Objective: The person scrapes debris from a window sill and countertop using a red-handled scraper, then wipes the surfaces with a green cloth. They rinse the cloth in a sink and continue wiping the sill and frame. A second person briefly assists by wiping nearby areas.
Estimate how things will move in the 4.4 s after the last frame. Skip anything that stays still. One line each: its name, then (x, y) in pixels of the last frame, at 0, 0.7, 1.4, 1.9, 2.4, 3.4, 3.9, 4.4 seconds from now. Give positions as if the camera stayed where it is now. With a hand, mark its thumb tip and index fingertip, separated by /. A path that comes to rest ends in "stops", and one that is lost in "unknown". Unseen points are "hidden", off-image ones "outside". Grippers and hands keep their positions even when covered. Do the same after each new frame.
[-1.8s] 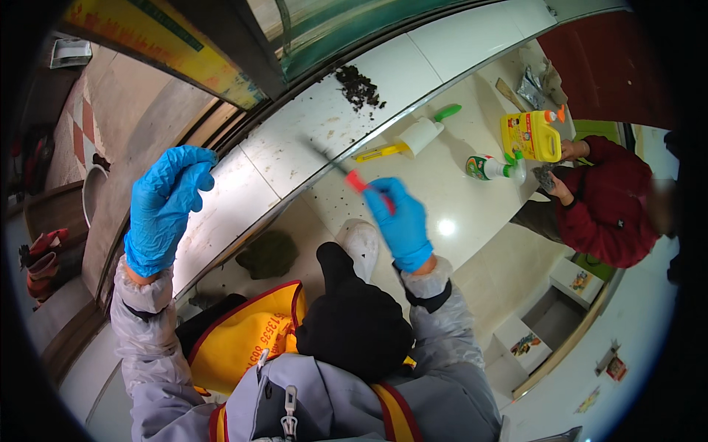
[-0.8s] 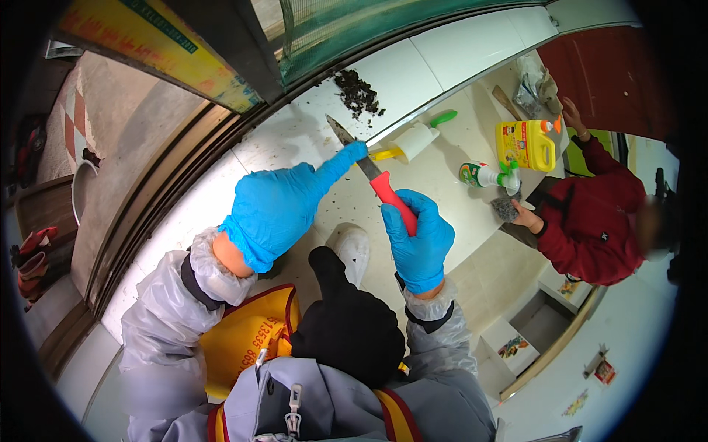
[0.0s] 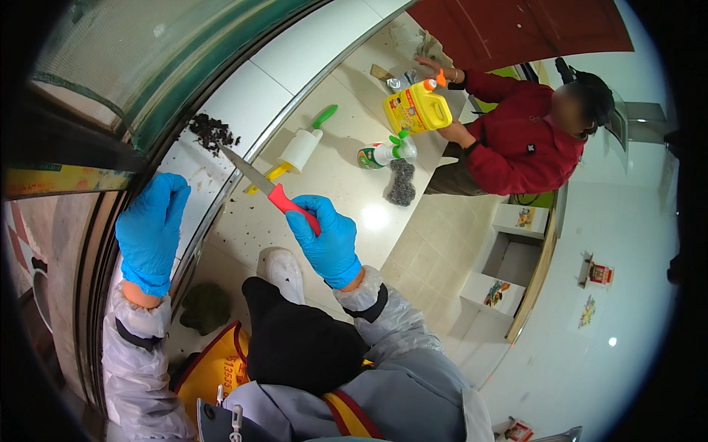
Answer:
red-handled knife: (273, 192) (283, 227) (269, 230) stops
silver and blue foil bag: (405, 81) (405, 81) (405, 81) (405, 81) (435, 209) (285, 187) (267, 170) (271, 184)
left hand: (178, 192)/(176, 185) (158, 206)/(166, 177) (175, 180)/(175, 143) (175, 165)/(176, 129) (192, 192)/(194, 163) (185, 175)/(191, 148) (197, 132)/(199, 102) (230, 127)/(231, 99)
right hand: (290, 216)/(299, 204) (293, 242)/(299, 233) (311, 176)/(295, 171) (299, 186)/(287, 198) (444, 207)/(452, 206) (317, 196)/(310, 182) (291, 144)/(296, 130) (282, 145)/(297, 146)

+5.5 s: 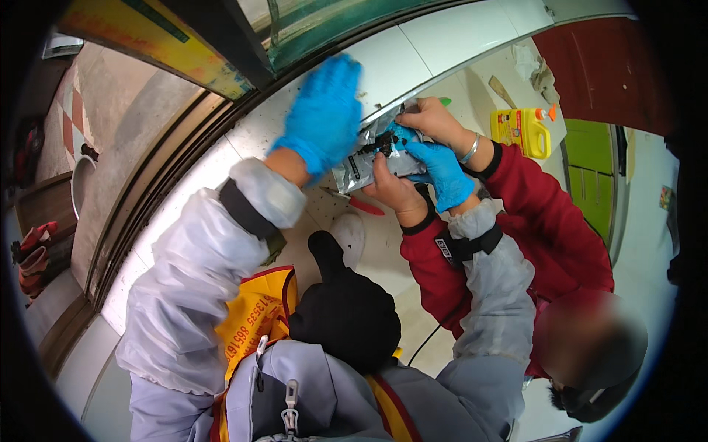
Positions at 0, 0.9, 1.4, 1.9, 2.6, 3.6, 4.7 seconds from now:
red-handled knife: (352, 201) (352, 201) (352, 201) (352, 201) (352, 201) (352, 195) (383, 58)
green cloth: (274, 246) (274, 246) (274, 246) (274, 246) (274, 246) (274, 246) (262, 229)
silver and blue foil bag: (378, 152) (396, 144) (421, 212) stops
pile of dark debris: (382, 144) (398, 140) (404, 171) stops
left hand: (363, 118)/(372, 79) (353, 170)/(367, 154) (146, 182)/(151, 160) (136, 209)/(137, 188) (172, 209)/(185, 196) (264, 273)/(269, 255) (265, 256)/(272, 227)
right hand: (395, 118)/(400, 120) (407, 117)/(406, 119) (436, 143)/(432, 143) (290, 227)/(277, 212) (317, 214)/(324, 216) (362, 198)/(360, 195) (348, 194)/(344, 188)

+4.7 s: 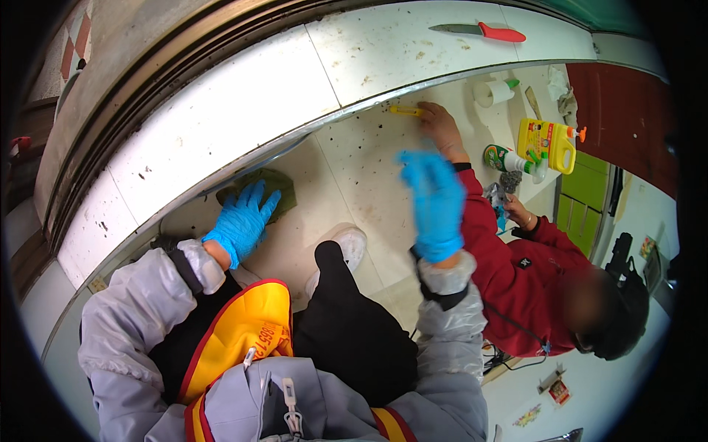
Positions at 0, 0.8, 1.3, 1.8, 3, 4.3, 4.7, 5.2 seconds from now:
green cloth: (263, 194) (258, 194) (257, 193) (260, 194) (382, 142) (362, 130) (449, 203) (404, 109)
left hand: (262, 229)/(277, 193) (279, 195)/(261, 175) (274, 207)/(267, 178) (276, 203)/(264, 178) (268, 209)/(269, 203) (275, 200)/(274, 200) stops
right hand: (406, 167)/(402, 159) (316, 220)/(317, 220) (317, 223)/(318, 222) (316, 226)/(317, 225) (380, 152)/(387, 127) (352, 150)/(363, 117) (439, 200)/(456, 197) (393, 124)/(413, 102)

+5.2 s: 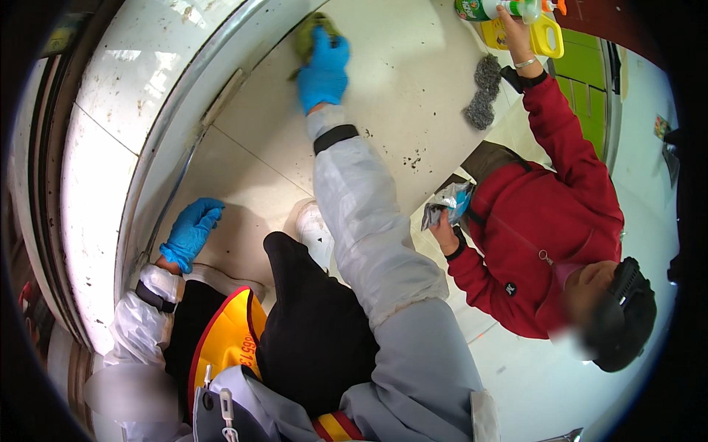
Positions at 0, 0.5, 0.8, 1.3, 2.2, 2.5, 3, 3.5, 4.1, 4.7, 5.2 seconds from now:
green cloth: (316, 42) (432, 125) (299, 52) (416, 20) (312, 112) (292, 135) (410, 173) (433, 187) (454, 220) (229, 159) (390, 153)
left hand: (216, 211)/(219, 208) (221, 212)/(224, 207) (219, 210)/(221, 206) (219, 216)/(222, 214) (224, 214)/(228, 208) (222, 212)/(226, 205) (222, 212)/(226, 206) (222, 210)/(225, 206) (228, 210)/(231, 204) (227, 215)/(227, 209) (270, 222)/(267, 207)
right hand: (310, 65)/(321, 30) (421, 121)/(433, 111) (302, 75)/(293, 41) (406, 28)/(429, 15) (312, 143)/(324, 106) (288, 165)/(294, 126) (396, 182)/(421, 169) (428, 189)/(441, 180) (451, 223)/(468, 211) (251, 176)/(227, 155) (391, 165)/(398, 142)

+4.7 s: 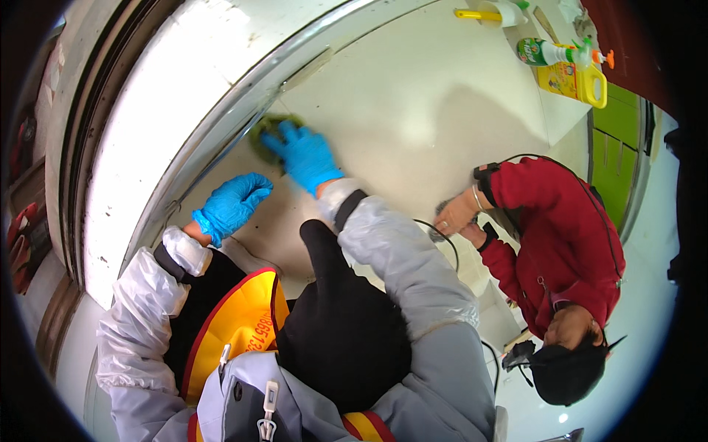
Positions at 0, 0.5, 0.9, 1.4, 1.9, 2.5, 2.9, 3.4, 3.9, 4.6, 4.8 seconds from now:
green cloth: (275, 136) (436, 164) (178, 117) (76, 223) (258, 38) outside (95, 150) (110, 178) (368, 14) (113, 173) (157, 85)
left hand: (265, 192)/(266, 187) (316, 210)/(314, 193) (157, 138)/(179, 79) (81, 218)/(74, 208) (345, 39)/(353, 15) (237, 11)/outside (107, 179)/(105, 173) (120, 198)/(94, 195) (346, 63)/(353, 18) (128, 188)/(117, 179) (175, 126)/(157, 108)
right hand: (295, 157)/(275, 132) (434, 176)/(445, 156) (261, 130)/(226, 58) (140, 314)/(124, 296) unknown

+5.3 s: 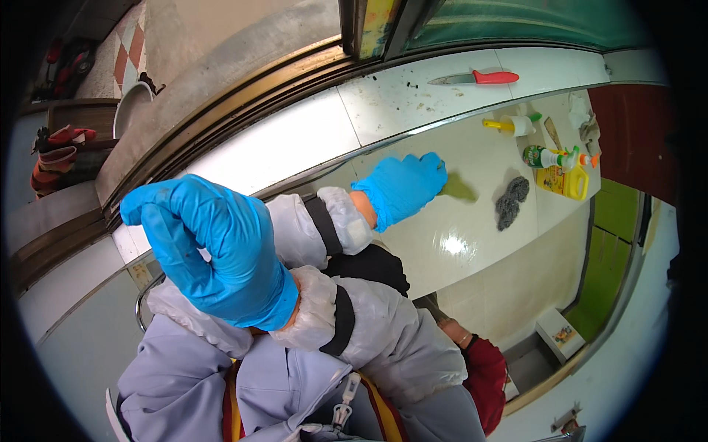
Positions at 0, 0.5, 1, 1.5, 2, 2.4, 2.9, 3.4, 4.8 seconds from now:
red-handled knife: (475, 77) (475, 77) (475, 76) (510, 180) (496, 156) (503, 154) (490, 161) (501, 149) (501, 149)
green cloth: (454, 186) (421, 79) (331, 92) (484, 115) (402, 133) (462, 144) (173, 199) (296, 143) (448, 122)
left hand: (418, 147)/(419, 127) (411, 105)/(410, 72) (339, 124)/(330, 73) (462, 139)/(472, 110) (393, 142)/(403, 102) (443, 158)/(450, 129) (169, 210)/(168, 190) (285, 166)/(303, 126) (430, 159)/(440, 133)
right hand: (141, 220)/(134, 212) (139, 223)/(135, 207) (499, 84)/(494, 67) (501, 188)/(500, 186) (489, 160)/(484, 160) (487, 170)/(488, 163) (486, 178)/(479, 171) (438, 170)/(429, 165) (423, 209)/(414, 203)

